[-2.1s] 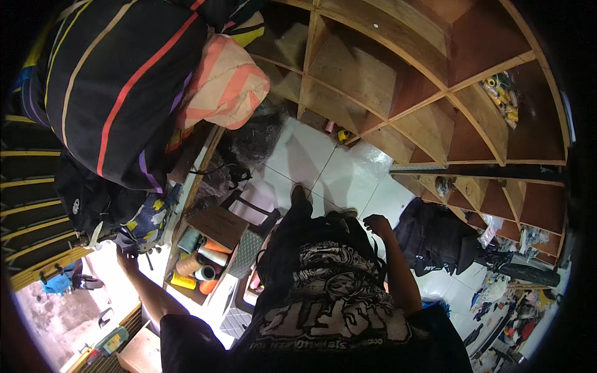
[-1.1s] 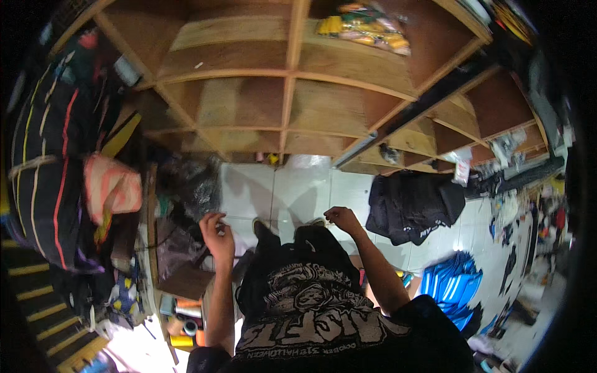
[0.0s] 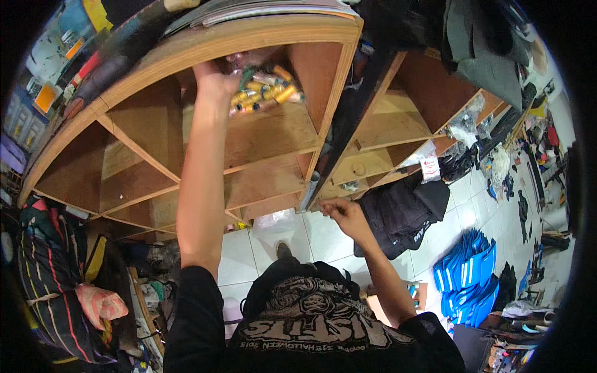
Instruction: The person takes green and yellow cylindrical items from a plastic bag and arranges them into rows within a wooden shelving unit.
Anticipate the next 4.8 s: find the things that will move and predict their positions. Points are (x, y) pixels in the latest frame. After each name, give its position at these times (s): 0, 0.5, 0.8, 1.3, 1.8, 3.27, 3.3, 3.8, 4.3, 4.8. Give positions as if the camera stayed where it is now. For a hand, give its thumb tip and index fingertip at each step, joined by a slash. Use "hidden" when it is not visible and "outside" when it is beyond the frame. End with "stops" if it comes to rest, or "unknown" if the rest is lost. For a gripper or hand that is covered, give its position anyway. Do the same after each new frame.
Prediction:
clear plastic bag of thread spools: (261, 87) (242, 132) (270, 170) (335, 226) (366, 220) (398, 206) (398, 205) (398, 208) (389, 207) (388, 206)
green thread spool: hidden hidden hidden hidden hidden (387, 91) (379, 88) (378, 87) stops
left hand: (201, 37)/(217, 31) (186, 88)/(213, 79) (234, 111)/(260, 93) (347, 208)/(344, 200) (379, 203)/(378, 203) (398, 195)/(397, 195) (399, 194)/(398, 195) (396, 209)/(391, 208) (386, 211)/(383, 211) (391, 204)/(389, 205)
right hand: (329, 210)/(324, 204) (297, 158)/(277, 125) (346, 211)/(330, 193) (400, 237)/(380, 235) (343, 236)/(329, 228) (374, 88)/(372, 78) (369, 85)/(368, 74) (308, 62)/(307, 60) (313, 59)/(317, 60) (421, 154)/(406, 155)

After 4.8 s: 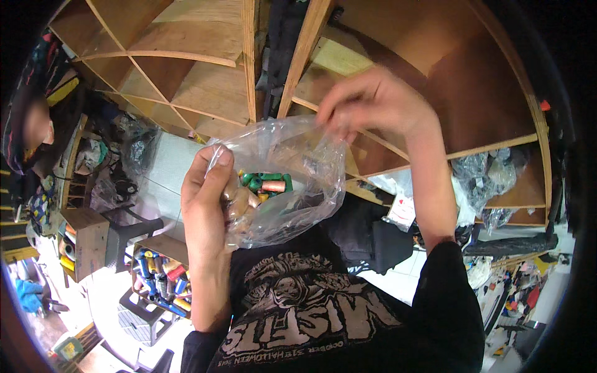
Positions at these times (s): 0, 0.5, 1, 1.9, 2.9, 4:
clear plastic bag of thread spools: (278, 185) (284, 187) (274, 185) (286, 183) (295, 171) (273, 172)
green thread spool: hidden hidden hidden hidden (356, 102) (399, 59)
green thread spool: hidden hidden hidden hidden (354, 121) (368, 77)
left hand: (223, 153)/(229, 156) (253, 144)/(256, 147) (245, 138)/(252, 141) (262, 130)/(264, 137) (261, 132)/(260, 137) (232, 145)/(233, 149)
right hand: (336, 121)/(317, 116) (246, 183)/(247, 173) (232, 177)/(230, 167) (245, 156)/(232, 149) (364, 111)/(350, 102) (396, 66)/(402, 54)

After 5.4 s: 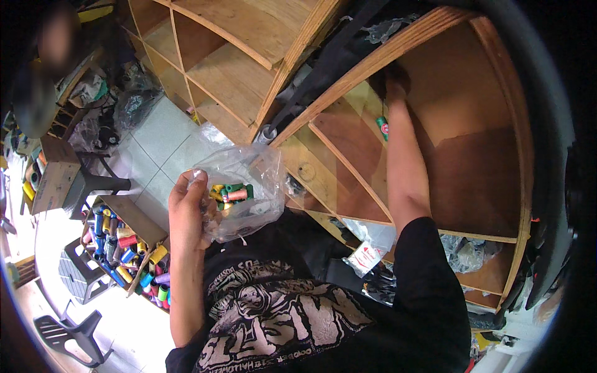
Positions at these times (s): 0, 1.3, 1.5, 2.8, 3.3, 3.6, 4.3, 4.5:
clear plastic bag of thread spools: (242, 193) (258, 185) (259, 182) (286, 217) (290, 215) (294, 203) (282, 184) (276, 181)
green thread spool: (383, 128) (392, 77) (392, 71) hidden hidden hidden hidden hidden
green thread spool: hidden hidden hidden hidden (303, 226) (403, 144) hidden hidden
left hand: (202, 172)/(205, 178) (218, 159)/(220, 166) (219, 158)/(221, 164) (280, 182)/(277, 185) (279, 168)/(277, 174) (282, 159)/(281, 162) (256, 154)/(258, 156) (249, 152)/(250, 156)
right hand: (388, 60)/(389, 63) (389, 66)/(393, 72) (390, 72)/(395, 80) (240, 188)/(234, 181) (316, 236)/(308, 214) (419, 154)/(421, 139) (400, 71)/(409, 75) (393, 71)/(406, 71)

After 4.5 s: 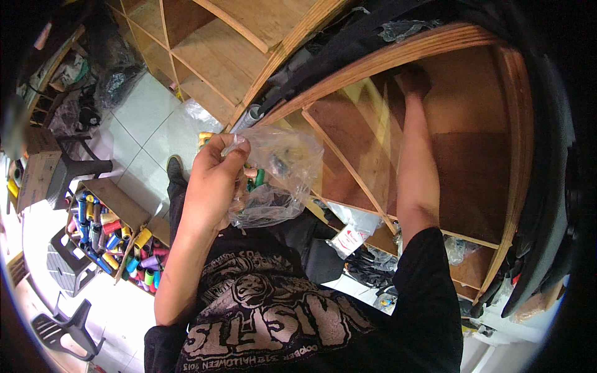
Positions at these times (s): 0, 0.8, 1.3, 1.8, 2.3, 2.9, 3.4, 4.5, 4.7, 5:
clear plastic bag of thread spools: (271, 175) (269, 201) (272, 211) (295, 210) (306, 203) (298, 187) (293, 196) (263, 200) (266, 200) (272, 201)
green thread spool: hidden hidden hidden (306, 218) (419, 92) (396, 72) (415, 82) stops
left hand: (244, 145)/(244, 147) (245, 158)/(246, 159) (272, 180)/(269, 183) (281, 168)/(280, 170) (288, 166)/(284, 169) (278, 157)/(274, 161) (269, 158)/(267, 158) (272, 160)/(274, 157) (271, 160)/(271, 157) (275, 159)/(277, 156)
right hand: (394, 63)/(407, 64) (259, 187)/(252, 178) (227, 166)/(222, 161) (301, 231)/(294, 205) (413, 92)/(422, 87) (397, 78)/(401, 79) (408, 134)/(391, 122) (219, 200)/(211, 189) (222, 201)/(214, 189) (223, 198)/(215, 185)

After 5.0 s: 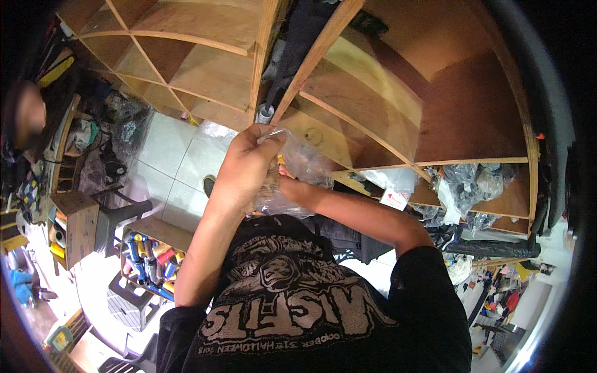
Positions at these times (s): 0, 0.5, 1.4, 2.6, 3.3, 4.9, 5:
clear plastic bag of thread spools: (293, 175) (295, 161) (270, 149) (265, 146) (270, 146) (307, 184) (308, 182)
pair of green thread spools: hidden (358, 128) (393, 40) stops
left hand: (282, 138)/(285, 137) (273, 128)/(277, 128) (238, 126)/(241, 131) (235, 123)/(234, 130) (241, 121)/(243, 128) (308, 130)/(313, 128) (310, 128)/(315, 127)
right hand: (256, 194)/(247, 185) (348, 149)/(342, 125) (393, 38)/(403, 44) (391, 47)/(400, 47) (395, 49)/(395, 52) (290, 192)/(278, 189) (294, 188)/(284, 185)

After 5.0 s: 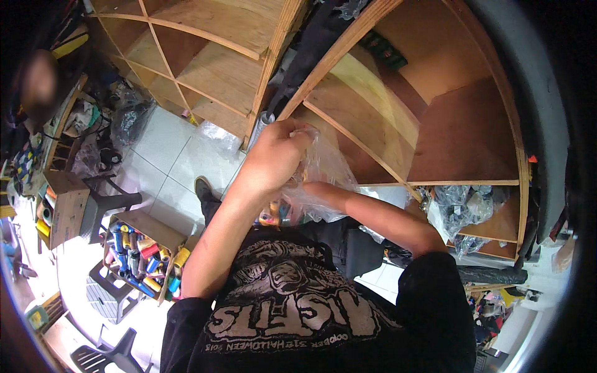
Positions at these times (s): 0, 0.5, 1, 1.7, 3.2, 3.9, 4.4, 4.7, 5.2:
clear plastic bag of thread spools: (304, 186) (313, 167) (288, 169) (275, 172) (264, 192) (300, 196) (291, 194) stops
green thread spool: hidden hidden hidden hidden hidden (409, 117) (410, 112) (404, 113) (426, 90)
green thread spool: hidden hidden hidden hidden hidden (395, 127) (392, 118) (389, 113) (386, 112)
left hand: (312, 134)/(316, 134) (327, 137)/(328, 129) (346, 159)/(340, 145) (338, 169)/(332, 155) (289, 167)/(289, 159) (275, 158)/(280, 158) (259, 158)/(263, 158) stops
right hand: (287, 194)/(277, 190) (279, 168)/(276, 150) (268, 158)/(278, 128) (265, 161)/(272, 145) (257, 194)/(261, 175) (396, 124)/(404, 117) (396, 114)/(399, 117) (390, 112)/(396, 117) (428, 85)/(430, 83)

